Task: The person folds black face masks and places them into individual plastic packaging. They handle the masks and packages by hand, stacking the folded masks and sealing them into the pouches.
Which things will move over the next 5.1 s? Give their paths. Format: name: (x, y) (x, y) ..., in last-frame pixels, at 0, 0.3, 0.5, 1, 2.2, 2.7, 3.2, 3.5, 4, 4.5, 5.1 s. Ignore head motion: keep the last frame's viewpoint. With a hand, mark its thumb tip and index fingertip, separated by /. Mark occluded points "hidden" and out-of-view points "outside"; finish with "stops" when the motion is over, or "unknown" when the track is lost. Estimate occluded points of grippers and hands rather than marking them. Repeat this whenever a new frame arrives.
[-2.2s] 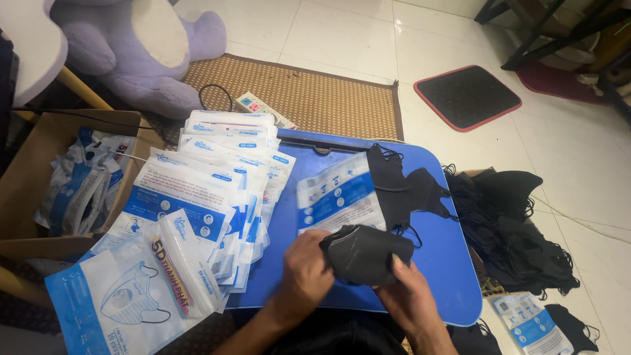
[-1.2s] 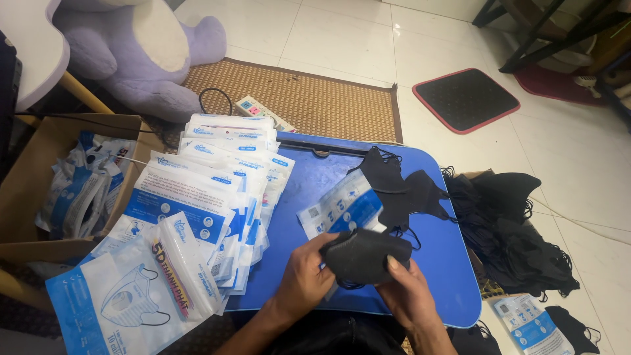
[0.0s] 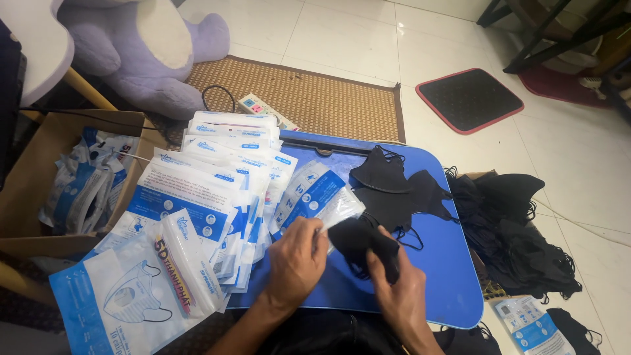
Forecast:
blue and white plastic pouch: (315, 202) (329, 206) (329, 211) (338, 218) (329, 219) hidden hidden hidden hidden hidden hidden
blue and white plastic pouch: (138, 290) (138, 290) (138, 290) (138, 290) (138, 290) (138, 290) (138, 290) (138, 290) (138, 290) (190, 255) (237, 215)
pile of blue and white pouches: (199, 207) (199, 207) (199, 207) (199, 207) (199, 207) (199, 207) (199, 207) (202, 203) (201, 202) (219, 195) (221, 196)
left hand: (323, 230)/(321, 227) (343, 244)/(345, 244) (350, 254)/(350, 252) (349, 252)/(354, 245) (380, 337)/(381, 335) (378, 324)/(386, 315) (380, 330)/(385, 320) (378, 328)/(386, 312) (373, 324)/(383, 310) (379, 325)/(384, 317) (386, 320)/(389, 312)
right hand: (369, 259)/(382, 233) (366, 252)/(369, 245) (354, 264)/(353, 246) (354, 264)/(362, 250) (364, 237)/(355, 232) (258, 343)/(229, 309) (254, 210)/(257, 185) (223, 218)/(245, 166) (215, 215)/(238, 171) (275, 181)/(280, 177) (303, 155)/(315, 143)

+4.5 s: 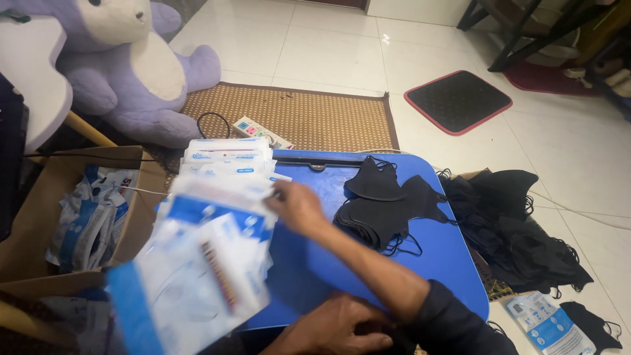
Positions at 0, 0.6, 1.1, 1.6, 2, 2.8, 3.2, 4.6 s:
blue and white plastic pouch: (187, 286) (233, 241) (276, 197) (313, 245) (319, 245) (334, 245) (331, 260) (338, 273)
bunch of black face masks: (373, 221) (373, 221) (373, 221) (373, 221) (373, 221) (384, 221) (386, 222) (325, 229)
left hand: (381, 342)/(387, 333) (388, 336)/(391, 327) (383, 339)/(388, 329) (361, 337)/(362, 331) (344, 284)/(343, 269) (361, 300)/(357, 265) (352, 287)/(344, 278) (325, 247)/(336, 238)
right hand: (269, 203)/(274, 199) (293, 177)/(305, 163) (327, 198)/(332, 156) (339, 298)/(332, 285) (337, 298)/(334, 284) (384, 208)/(371, 185) (383, 211)/(375, 186) (347, 266)/(341, 242)

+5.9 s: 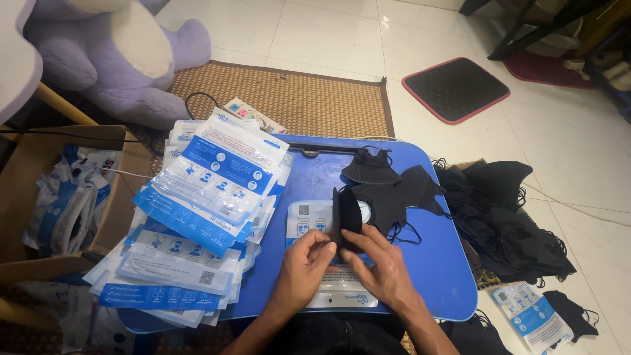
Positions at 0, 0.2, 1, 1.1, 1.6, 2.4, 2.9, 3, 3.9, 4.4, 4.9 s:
bunch of black face masks: (345, 219) (344, 221) (314, 235) (311, 235) (314, 241) (319, 242) (318, 244) (317, 244) (304, 236) (299, 242) (300, 243)
bunch of black face masks: (370, 168) (370, 168) (370, 168) (370, 168) (370, 168) (370, 173) (380, 150) (385, 144) (344, 206) (323, 230) (323, 231)
left hand: (332, 248)/(336, 246) (332, 245)/(336, 248) (312, 249)/(321, 242) (314, 253)/(327, 237) (308, 246)/(321, 252) (309, 245)/(321, 251) (309, 246)/(321, 253) (309, 246)/(320, 254) (301, 243)/(316, 245) (304, 247)/(321, 249) (308, 247)/(324, 251)
right hand: (346, 257)/(345, 234) (339, 265)/(344, 240) (329, 280)/(336, 272) (331, 279)/(338, 271) (353, 219)/(349, 212) (381, 196)/(370, 172) (392, 160)/(389, 152) (398, 153)/(395, 146) (353, 234)/(354, 220) (313, 263)/(315, 255) (319, 260)/(318, 257)

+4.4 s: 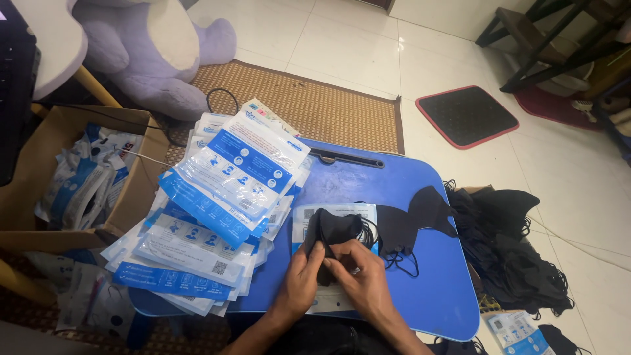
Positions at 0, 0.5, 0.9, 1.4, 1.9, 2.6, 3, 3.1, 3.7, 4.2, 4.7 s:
bunch of black face masks: (319, 240) (321, 241) (321, 241) (322, 240) (322, 240) (323, 240) (323, 237) (321, 235) (322, 235) (339, 237) (343, 235)
left hand: (319, 247)/(334, 251) (325, 247)/(338, 253) (322, 247)/(337, 249) (320, 246)/(336, 252) (317, 244)/(338, 253) (325, 248)/(339, 252) (313, 242)/(332, 252) (303, 239)/(322, 239) (295, 241)/(325, 232) (317, 253)/(340, 246) (339, 260)/(340, 224)
right hand: (326, 263)/(329, 256) (332, 261)/(330, 259) (335, 260)/(331, 257) (329, 268)/(329, 258) (331, 265)/(330, 256) (332, 265)/(331, 258) (324, 277)/(329, 252) (325, 285)/(327, 254) (323, 288)/(330, 249) (331, 279)/(342, 242) (342, 276)/(358, 234)

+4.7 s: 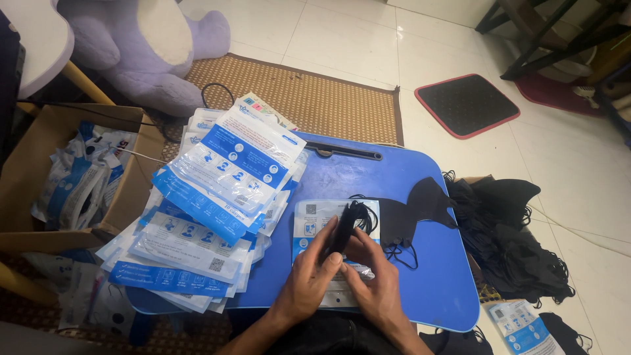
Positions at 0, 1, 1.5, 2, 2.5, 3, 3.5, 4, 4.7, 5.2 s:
bunch of black face masks: (340, 231) (348, 232) (347, 234) (344, 234) (338, 232) (350, 227) (383, 172) (271, 179) (240, 156) (240, 156)
bunch of black face masks: (345, 230) (353, 231) (352, 233) (349, 233) (343, 231) (354, 226) (385, 172) (273, 176) (242, 154) (242, 154)
left hand: (336, 256)/(337, 219) (338, 261)/(346, 229) (337, 271)/(339, 223) (335, 272)/(338, 223) (336, 270)/(341, 227) (334, 263)/(350, 245) (344, 265)/(353, 253) (347, 267)/(353, 260) (351, 271)/(360, 261) (353, 273)/(362, 260)
right hand: (340, 271)/(355, 229) (346, 267)/(358, 228) (353, 268)/(350, 243) (346, 271)/(344, 247) (337, 277)/(343, 239) (349, 262)/(350, 233) (389, 200)/(386, 175) (301, 218)/(298, 180) (312, 230)/(296, 210) (304, 222)/(304, 212)

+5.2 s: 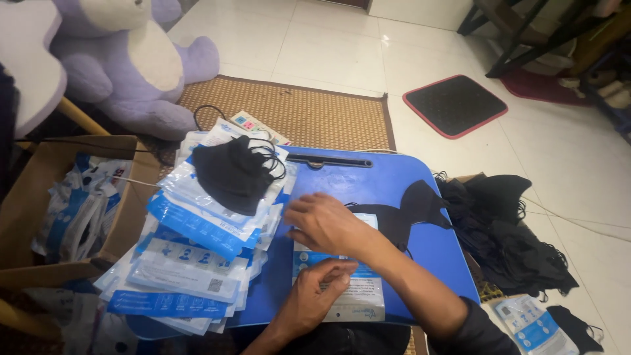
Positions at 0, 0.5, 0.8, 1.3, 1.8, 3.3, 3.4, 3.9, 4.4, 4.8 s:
black face mask: (393, 226) (393, 226) (392, 224) (390, 210) (328, 253) (313, 256) (310, 256) (313, 256) (314, 256) (309, 252)
black face mask: hidden hidden hidden hidden (373, 212) (332, 235) (331, 237) (329, 243) (329, 242) (323, 243)
left hand: (346, 281)/(355, 268) (346, 279)/(355, 266) (347, 279)/(356, 267) (351, 274)/(360, 255) (322, 258)/(331, 256) (306, 253)/(330, 275) (310, 254)/(330, 280) (308, 258)/(326, 259) (312, 260)/(329, 258) (308, 256)/(321, 251)
right hand: (295, 234)/(294, 223) (402, 219)/(400, 205) (395, 223)/(394, 200) (413, 223)/(408, 208) (376, 213)/(380, 189) (346, 257)/(350, 254) (335, 269)/(344, 267) (330, 274)/(333, 268) (328, 277)/(332, 269) (375, 211)/(376, 196)

